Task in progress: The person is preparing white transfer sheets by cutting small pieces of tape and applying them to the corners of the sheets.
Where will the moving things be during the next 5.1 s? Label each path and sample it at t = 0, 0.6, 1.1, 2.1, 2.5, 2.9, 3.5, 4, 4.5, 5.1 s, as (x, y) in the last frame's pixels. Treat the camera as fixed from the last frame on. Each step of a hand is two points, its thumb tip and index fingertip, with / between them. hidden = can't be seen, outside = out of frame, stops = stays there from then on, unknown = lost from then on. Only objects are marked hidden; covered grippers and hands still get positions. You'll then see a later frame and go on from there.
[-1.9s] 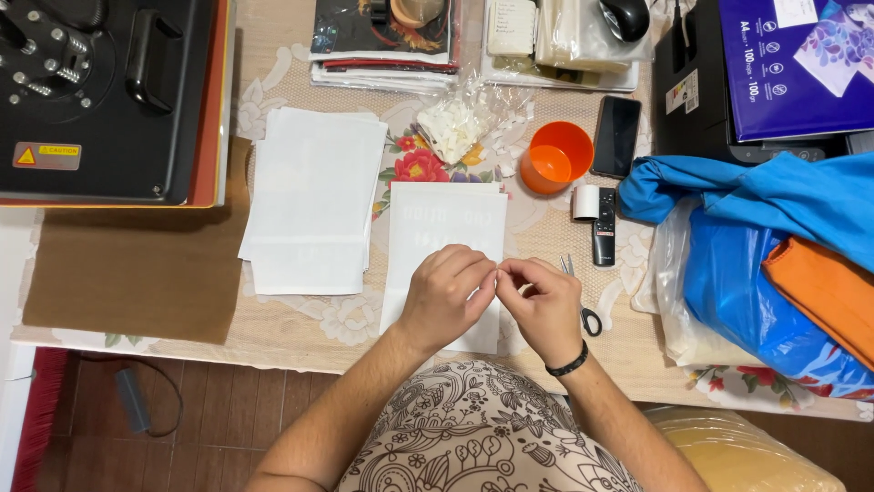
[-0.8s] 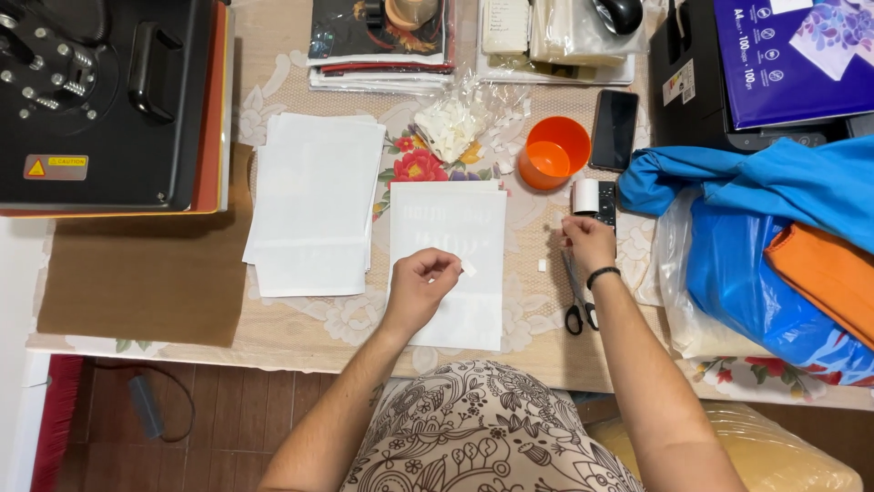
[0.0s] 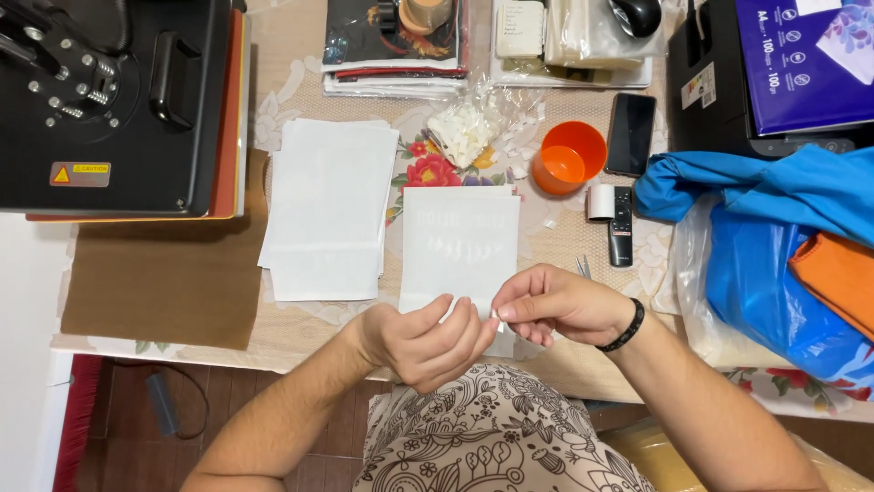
white transfer sheets with faint lettering: (459, 267) (459, 271) (460, 271) (477, 276) (474, 274) (474, 256) (490, 254) (485, 265) (484, 268) (490, 260)
small white tape piece: (497, 321) hidden hidden hidden (563, 246) (592, 206) (681, 193) (658, 208) (658, 207) (671, 209)
left hand: (476, 343)/(493, 325) (423, 267)/(400, 256) (421, 265)/(402, 261) (429, 265)/(408, 259) (438, 256)/(410, 242) (417, 248)/(405, 240) (397, 232)/(391, 225) (395, 236)/(391, 234) (397, 236)/(392, 230) (402, 233)/(399, 227)
right hand: (503, 315)/(494, 318) (512, 257)/(540, 248) (497, 261)/(538, 250) (526, 267)/(559, 245) (529, 281)/(568, 252) (563, 246)/(597, 214) (632, 237)/(685, 208) (619, 237)/(667, 220) (611, 232)/(672, 215) (622, 235)/(681, 219)

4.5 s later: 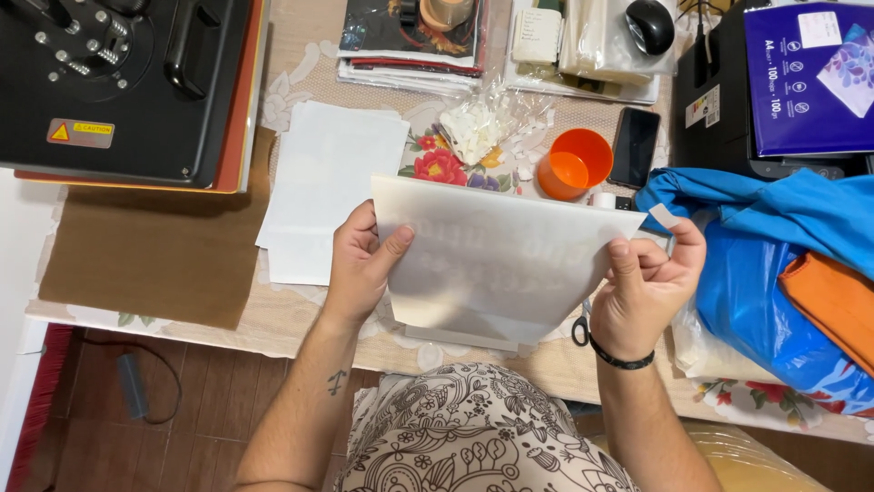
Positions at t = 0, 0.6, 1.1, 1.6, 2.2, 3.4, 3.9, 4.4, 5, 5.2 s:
white transfer sheets with faint lettering: (494, 260) (500, 253) (496, 253) (494, 255) (495, 255) (475, 246) (459, 254) (466, 249) (473, 229) (473, 233)
small white tape piece: (662, 216) (673, 219) (668, 220) (666, 220) (671, 223) hidden (492, 184) (496, 177) stops
left hand: (411, 222)/(406, 217) (416, 219)/(413, 214) (415, 224)/(408, 219) (416, 233)/(412, 226) (418, 227)/(406, 206) (471, 185)/(463, 203) (467, 179)/(447, 201) (466, 173)/(452, 195) (475, 168)/(460, 186) (473, 171)/(463, 189)
right hand: (616, 237)/(674, 225) (626, 240)/(682, 230) (627, 245)/(679, 235) (625, 244)/(672, 233) (626, 243)/(678, 235) (548, 208)/(552, 197) (503, 201)/(516, 189) (503, 188)/(528, 177) (508, 164)/(518, 165) (508, 174)/(515, 167)

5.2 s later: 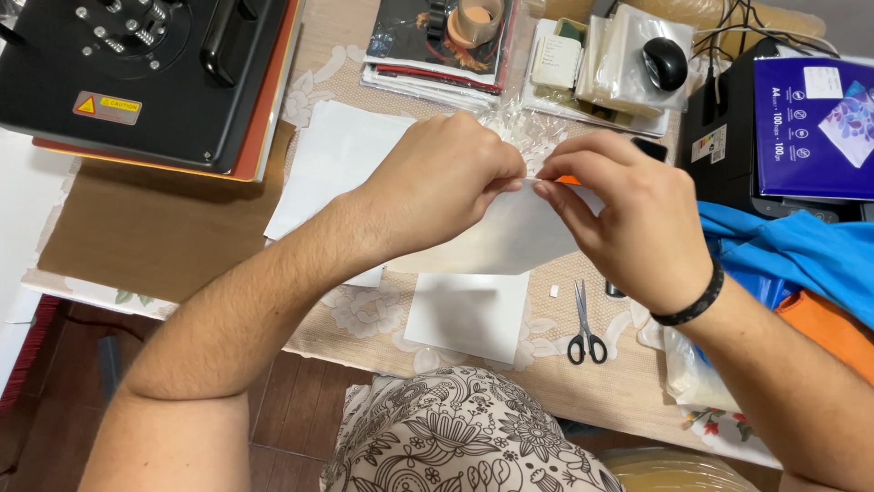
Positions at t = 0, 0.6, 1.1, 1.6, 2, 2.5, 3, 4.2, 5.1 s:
white transfer sheets with faint lettering: (503, 235) (484, 185) (474, 242) (455, 293) (460, 290) (471, 276) stops
left hand: (504, 177)/(492, 194) (390, 160)/(392, 158) (371, 254)/(370, 250) (375, 304)/(374, 302) (395, 302)/(383, 281) (541, 285)/(550, 296) (552, 301)/(555, 295) (530, 295)/(536, 300) (514, 177)/(502, 183)
right hand: (540, 182)/(547, 176) (735, 130)/(727, 88) (569, 262)/(563, 257) (534, 295)/(537, 293) (550, 296)/(557, 290) (557, 295)/(554, 309) (553, 306)/(578, 287) (562, 301)/(554, 308) (537, 313)/(561, 293)

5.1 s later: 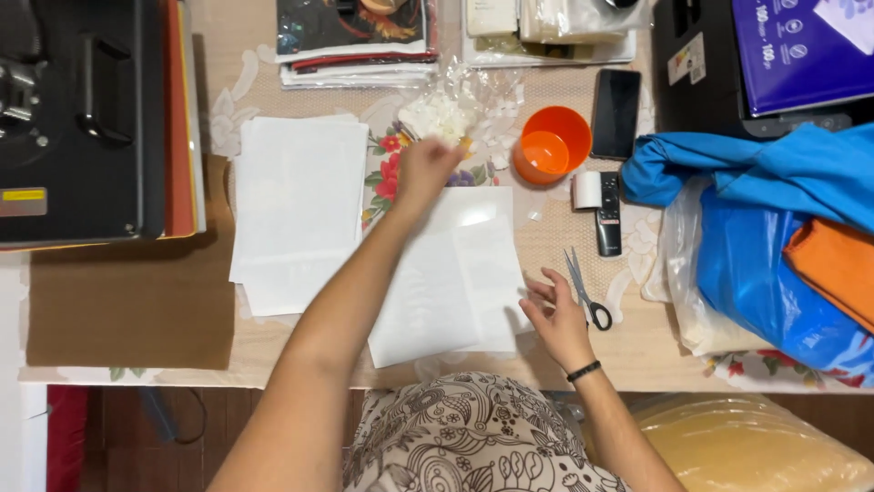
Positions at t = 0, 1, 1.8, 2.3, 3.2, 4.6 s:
white transfer sheets with faint lettering: (445, 291) (425, 285) (453, 147) (439, 257) (420, 296) (279, 428)
small white tape piece: hidden (537, 247) (569, 206) (609, 155) (726, 127) (524, 193)
left hand: (466, 156)/(455, 164) (381, 313)/(374, 295) (358, 284)/(341, 270) (365, 235)/(351, 200) (369, 225)/(361, 193) (381, 261)/(380, 242)
right hand: (520, 300)/(543, 271) (509, 275)/(542, 244) (567, 192)/(609, 146) (552, 241)/(626, 168) (642, 207)/(736, 146) (518, 216)/(523, 121)

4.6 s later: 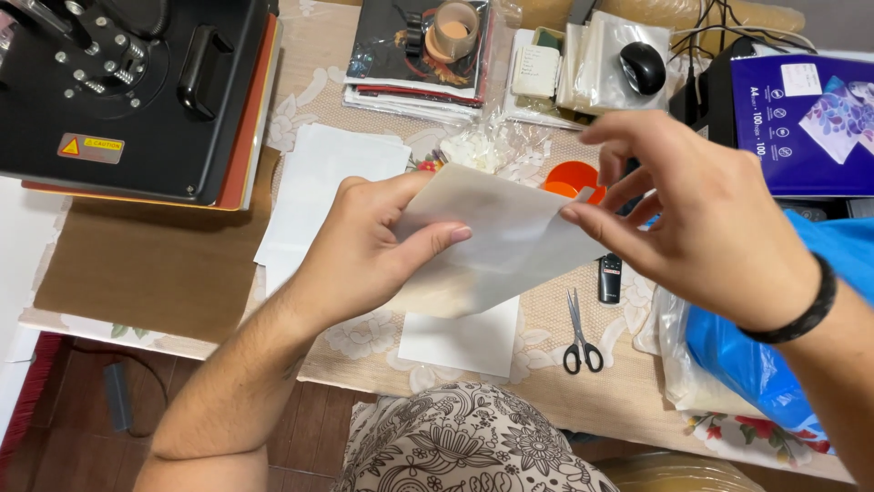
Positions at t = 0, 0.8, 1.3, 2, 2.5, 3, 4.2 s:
white transfer sheets with faint lettering: (489, 239) (488, 264) (496, 262) (488, 263) (477, 257) (458, 123) (460, 286)
small white tape piece: (583, 195) (655, 294) (668, 313) (638, 311) hidden hidden hidden
left hand: (463, 228)/(460, 216) (507, 381)/(516, 354) (502, 419)/(524, 373) (515, 414)/(522, 380) (506, 397)/(516, 361) (310, 141)/(311, 130) (370, 265)/(367, 257)
right hand: (572, 216)/(592, 142) (631, 301)/(658, 298) (660, 310)/(683, 310) (643, 317)/(653, 311) (612, 280)/(660, 266) (585, 264)/(582, 221) (545, 295)/(545, 289)

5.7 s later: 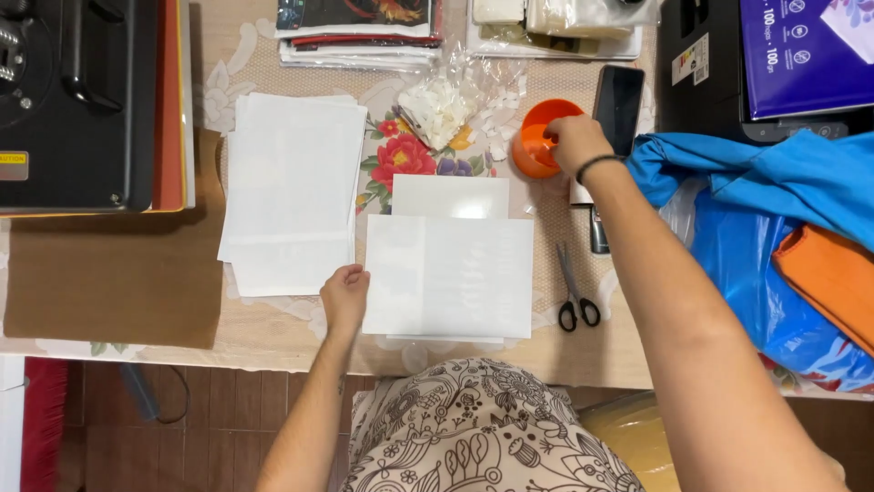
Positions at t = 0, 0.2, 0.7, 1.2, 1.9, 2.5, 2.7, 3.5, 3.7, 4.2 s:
black-handled scissors: (574, 294) (574, 294) (574, 294) (574, 294) (574, 294) (575, 288) (581, 300) (552, 349) stops
small white tape piece: hidden hidden (549, 137) (528, 227) (495, 263) (493, 278) (494, 286) (484, 303) stops
narrow white tape strip: hidden hidden hidden (531, 239) (581, 229) stops
left hand: (366, 273)/(359, 269) (372, 279)/(366, 268) (382, 269)/(386, 261) (527, 234)/(527, 217) (497, 260)/(502, 242) (496, 280)/(502, 253) (495, 293)/(505, 264) (478, 312)/(496, 282) stops
right hand: (556, 143)/(549, 130) (546, 157)/(542, 149) (552, 137)/(549, 125) (535, 230)/(539, 209) (572, 265)/(577, 256) (576, 318)/(584, 285) (583, 327)/(587, 299) (545, 389)/(547, 362) stops

